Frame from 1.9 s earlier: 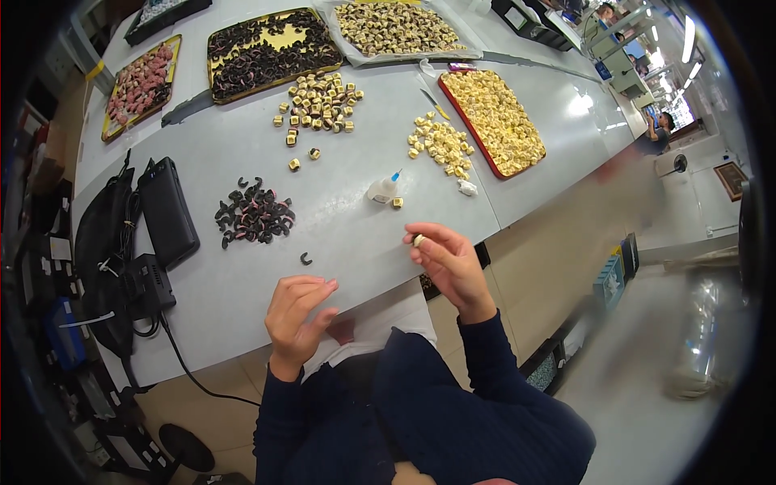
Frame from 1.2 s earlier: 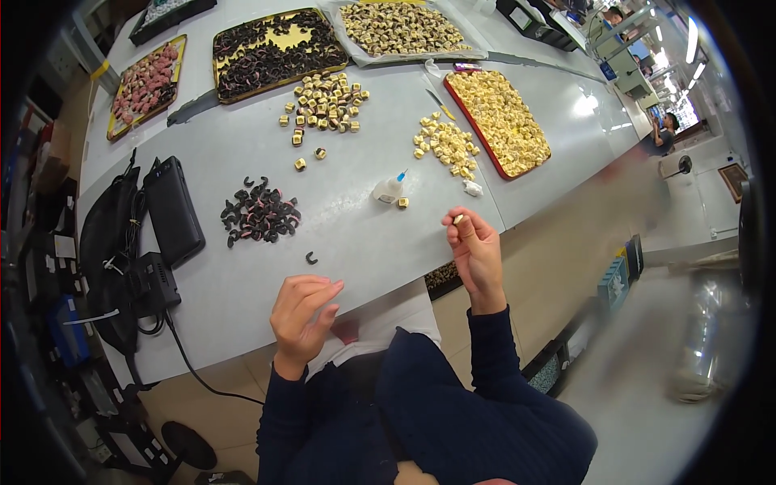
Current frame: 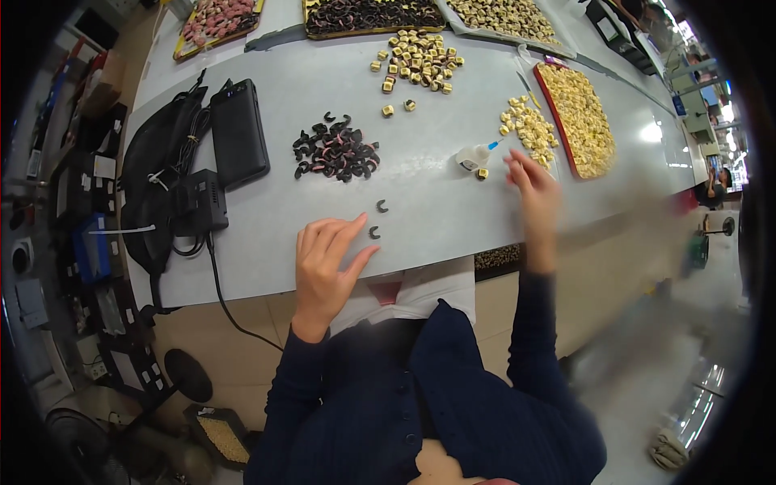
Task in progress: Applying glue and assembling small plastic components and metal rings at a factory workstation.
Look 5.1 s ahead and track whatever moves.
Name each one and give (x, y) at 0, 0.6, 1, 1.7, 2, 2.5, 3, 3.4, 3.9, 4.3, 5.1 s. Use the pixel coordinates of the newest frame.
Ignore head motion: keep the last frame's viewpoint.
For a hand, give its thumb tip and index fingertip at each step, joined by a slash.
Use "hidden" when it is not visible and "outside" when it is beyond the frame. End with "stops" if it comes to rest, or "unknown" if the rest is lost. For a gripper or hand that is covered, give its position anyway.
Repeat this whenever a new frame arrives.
cream plastic piece: hidden hidden hidden (412, 235) (400, 243) (400, 251) (441, 241) (528, 208) hidden hidden hidden
black C-shaped piece: (373, 232) (373, 232) (371, 231) (387, 244) (389, 247) (392, 251) (437, 237) hidden hidden hidden hidden
left hand: (369, 250)/(362, 218) (370, 241)/(371, 209) (371, 240)/(373, 209) (385, 251)/(378, 217) unknown
right hand: (512, 162)/(509, 150) (512, 154)/(515, 143) (498, 130)/(505, 124) (420, 237)/(415, 220) (408, 244)/(399, 232) (402, 251)/(398, 243) (436, 247)/(426, 227) (529, 207)/(517, 201) (512, 183)/(509, 172) (496, 137)/(499, 113) (528, 155)/(534, 149)

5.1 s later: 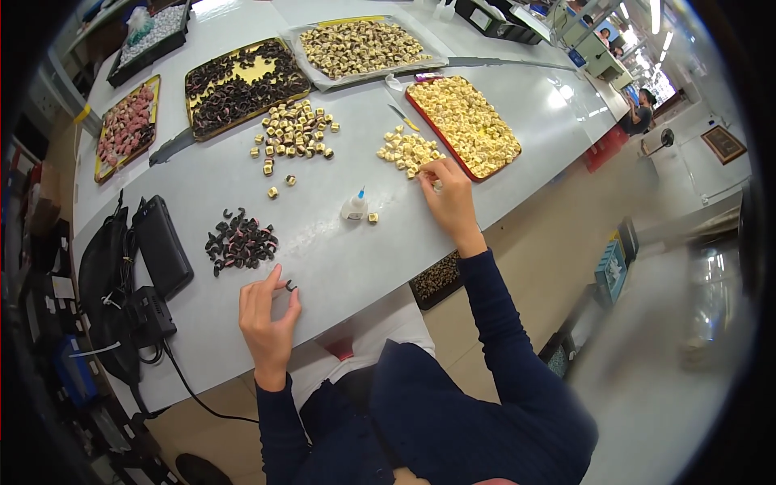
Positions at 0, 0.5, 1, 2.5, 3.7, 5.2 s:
cream plastic piece: hidden hidden hidden (324, 300) (416, 243) hidden
black C-shaped piece: (290, 285) (291, 287) (294, 287) (309, 303) hidden hidden
left hand: (290, 295)/(278, 266) (291, 297)/(281, 268) (293, 297)/(284, 270) (309, 309)/(297, 284) (294, 308)/(291, 292) (292, 305)/(295, 293)
right hand: (422, 178)/(425, 170) (419, 188)/(419, 178) (421, 191)/(422, 181) (326, 298)/(321, 291) (420, 243)/(411, 231) (427, 219)/(418, 213)

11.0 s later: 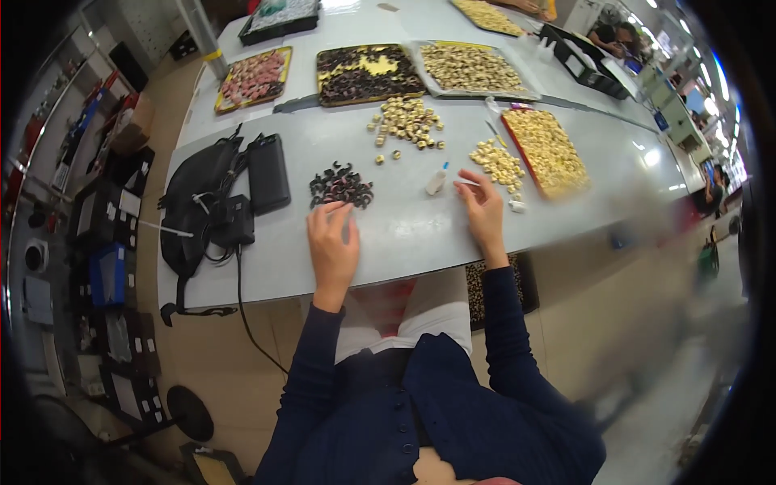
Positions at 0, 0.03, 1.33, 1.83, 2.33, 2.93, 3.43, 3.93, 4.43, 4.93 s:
glue bottle with blue nozzle: (436, 182) (436, 182) (427, 186) (437, 179) (448, 173) (443, 182) (453, 179) (459, 181) (456, 194) (449, 211)
left hand: (348, 223)/(348, 208) (345, 221)/(344, 206) (350, 215)/(351, 206) (349, 214)/(347, 208) (346, 219)/(343, 214) (339, 228)/(344, 218) (357, 238)/(365, 226) (366, 244)/(374, 231) (380, 245)/(381, 234) (393, 254)/(392, 239)
right hand: (463, 186)/(464, 170) (463, 187)/(464, 172) (417, 187)/(425, 172) (423, 179)/(433, 169) (434, 175)/(444, 168) (433, 191)/(440, 178) (440, 192)/(447, 179) (450, 192)/(452, 180) (464, 201)/(458, 194) (468, 206)/(465, 203)

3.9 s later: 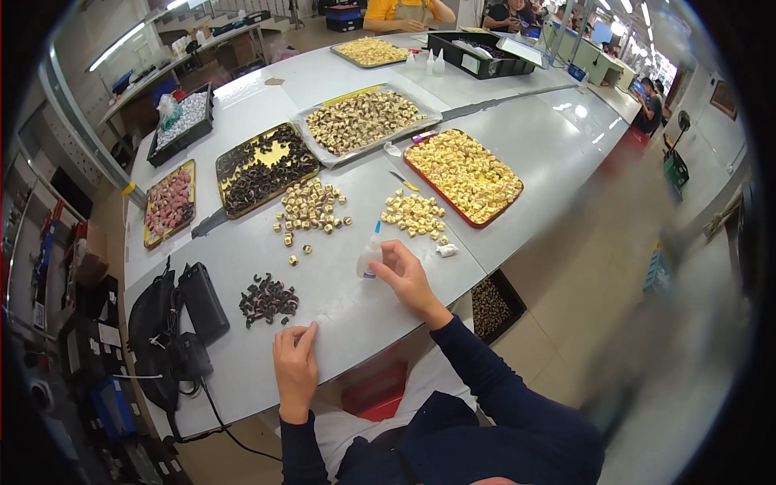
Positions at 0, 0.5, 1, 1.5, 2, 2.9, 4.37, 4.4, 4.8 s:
glue bottle with blue nozzle: (370, 257) (388, 268) (399, 289) (400, 288) (388, 299) stops
left hand: (312, 341)/(314, 327) (324, 339)/(320, 330) (339, 344)/(332, 330) stops
right hand: (372, 265)/(372, 250) (388, 270)/(381, 264) (391, 276)/(390, 270) (394, 275)/(392, 271) (374, 292)/(379, 284) stops

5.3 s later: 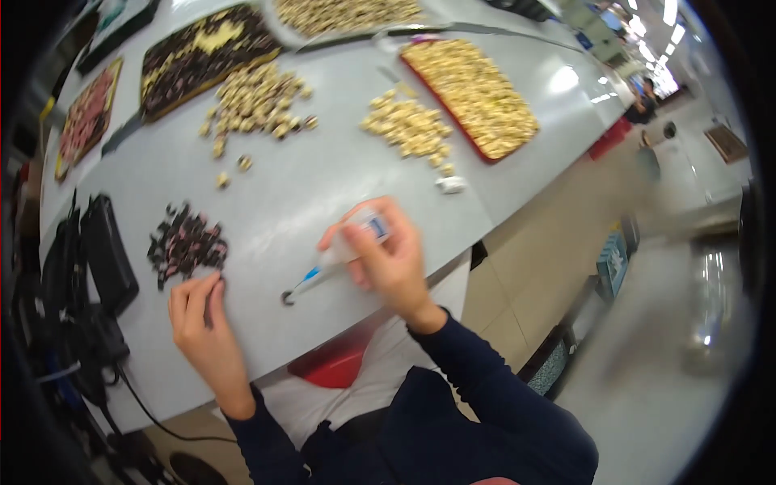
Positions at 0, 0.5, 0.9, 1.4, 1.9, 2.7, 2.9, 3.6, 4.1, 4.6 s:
glue bottle with blue nozzle: (356, 238) (356, 239) (338, 243) (313, 283) (305, 286) (307, 287) (307, 288) (337, 265) (332, 263) (292, 253)
black C-shaped piece: (233, 305) (250, 335) (254, 330) stops
left hand: (213, 292)/(209, 281) (246, 325)/(242, 317) (272, 331)/(246, 308) (269, 341)/(245, 323) (271, 340)/(247, 323) (271, 341)/(248, 324) (271, 340)/(248, 322) (204, 311)/(186, 298) (214, 298)/(212, 292) (244, 312)/(221, 281)
right hand: (349, 224)/(349, 222) (347, 228)/(347, 226) (341, 222)/(333, 221) (304, 276)/(314, 254) (293, 286)/(307, 258) (298, 284)/(307, 258) (295, 287)/(308, 262) (337, 251)/(338, 235) (328, 250)/(331, 240) (281, 244)/(292, 235)

